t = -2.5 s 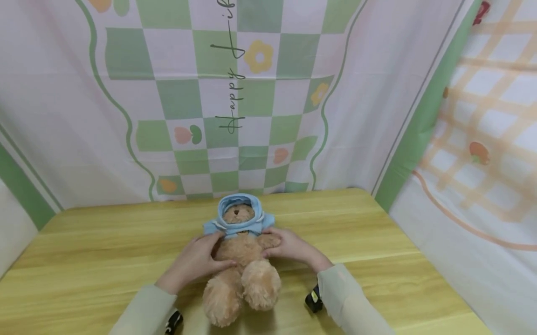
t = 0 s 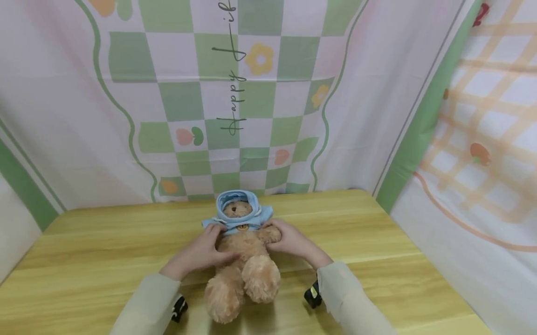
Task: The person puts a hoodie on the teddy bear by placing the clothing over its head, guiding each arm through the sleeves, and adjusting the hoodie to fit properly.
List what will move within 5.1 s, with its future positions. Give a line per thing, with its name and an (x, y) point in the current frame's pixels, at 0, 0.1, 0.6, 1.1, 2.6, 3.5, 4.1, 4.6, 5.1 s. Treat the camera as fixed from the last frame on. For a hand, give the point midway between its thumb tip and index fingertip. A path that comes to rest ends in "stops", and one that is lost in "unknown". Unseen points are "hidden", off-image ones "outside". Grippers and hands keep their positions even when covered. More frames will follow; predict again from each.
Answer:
light blue toy hoodie: (238, 217) (238, 217) (235, 216) (237, 207) (227, 201) (204, 206) (208, 211) (211, 218) (218, 211)
left hand: (245, 240) (245, 238) (251, 241) (253, 237) (236, 210) (234, 224) (251, 216) (255, 240) (248, 237)
right hand: (274, 237) (274, 237) (272, 232) (276, 221) (259, 225) (255, 235) (258, 227) (266, 211) (257, 216)

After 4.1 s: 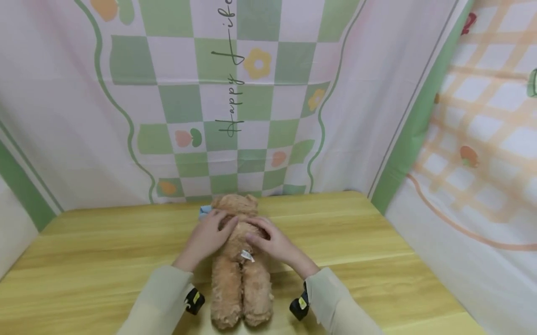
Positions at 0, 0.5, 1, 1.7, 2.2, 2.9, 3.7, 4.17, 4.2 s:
light blue toy hoodie: (206, 211) (209, 218) (216, 212) (232, 209) (237, 211) (236, 218) (239, 223) stops
left hand: (248, 217) (252, 240) (246, 238) (240, 220) (242, 227) stops
right hand: (255, 227) (263, 211) (255, 216) (257, 219) (259, 219) (257, 229) stops

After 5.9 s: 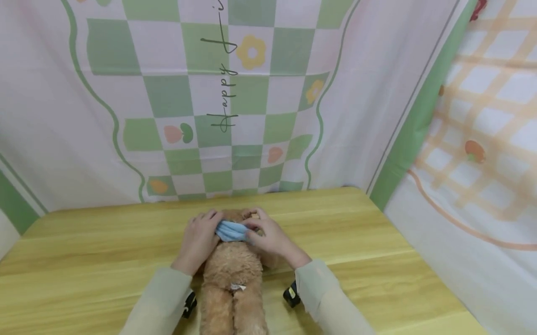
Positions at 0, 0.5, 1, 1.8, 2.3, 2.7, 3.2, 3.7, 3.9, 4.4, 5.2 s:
brown teddy bear: (233, 268) (233, 268) (238, 268) (244, 268) (245, 268) (244, 270) (245, 271) (246, 268) stops
light blue toy hoodie: (232, 231) (241, 232) (242, 228) (240, 227) (242, 228) (243, 232) (245, 236) (245, 233) (244, 231) (244, 229) (246, 227)
left hand: (235, 225) (241, 226) (242, 226) (237, 237) (242, 226) (245, 224) (245, 228) (241, 226) (239, 226) (240, 227) (261, 252)
right hand: (253, 226) (253, 218) (256, 214) (260, 209) (259, 209) (251, 215) (253, 219) (257, 210) (256, 208) (259, 205) (266, 211)

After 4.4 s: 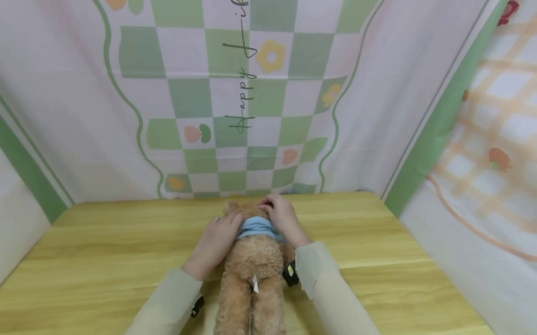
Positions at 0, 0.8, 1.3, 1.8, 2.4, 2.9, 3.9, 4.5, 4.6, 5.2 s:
light blue toy hoodie: (257, 228) (259, 226) (246, 218) (247, 216) (247, 219) (247, 223) (248, 222) (248, 225) (248, 226) (252, 230)
left hand: (253, 226) (273, 252) (259, 250) (261, 244) (259, 246) (258, 253) (261, 252) (260, 248) (260, 250) (261, 256)
right hand: (271, 206) (279, 212) (273, 225) (273, 228) (273, 231) (273, 236) (275, 233) (273, 236) (274, 237) (276, 246)

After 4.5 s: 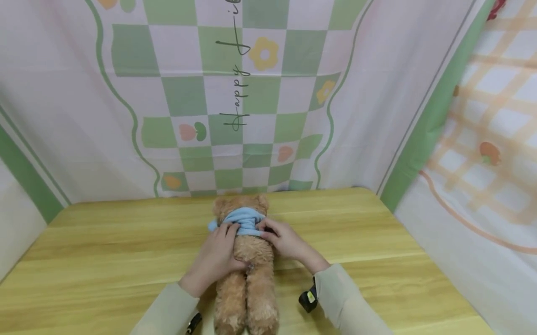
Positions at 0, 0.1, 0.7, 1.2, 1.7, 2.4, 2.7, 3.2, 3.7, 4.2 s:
brown teddy bear: (248, 254) (249, 254) (249, 256) (249, 256) (244, 253) (242, 246) stops
light blue toy hoodie: (244, 221) (245, 222) (249, 226) (247, 232) (242, 231) (240, 214) (239, 210) (240, 211) stops
left hand: (257, 245) (257, 246) (258, 252) (254, 253) (251, 249) (244, 236) stops
right hand: (270, 232) (271, 233) (273, 242) (273, 249) (272, 244) (274, 226) (272, 222) (271, 227) (273, 236) (280, 239)

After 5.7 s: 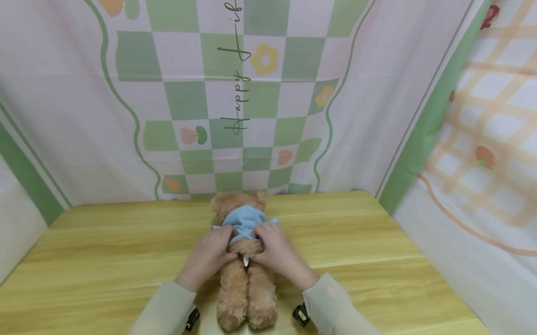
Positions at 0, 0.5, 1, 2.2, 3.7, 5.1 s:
light blue toy hoodie: (244, 222) (241, 214) (241, 209) (235, 220) (247, 217) (245, 219)
left hand: (249, 243) (248, 235) (244, 229) (241, 240) (238, 232) (234, 239)
right hand: (262, 247) (262, 241) (266, 219) (257, 239) (259, 233) (254, 233)

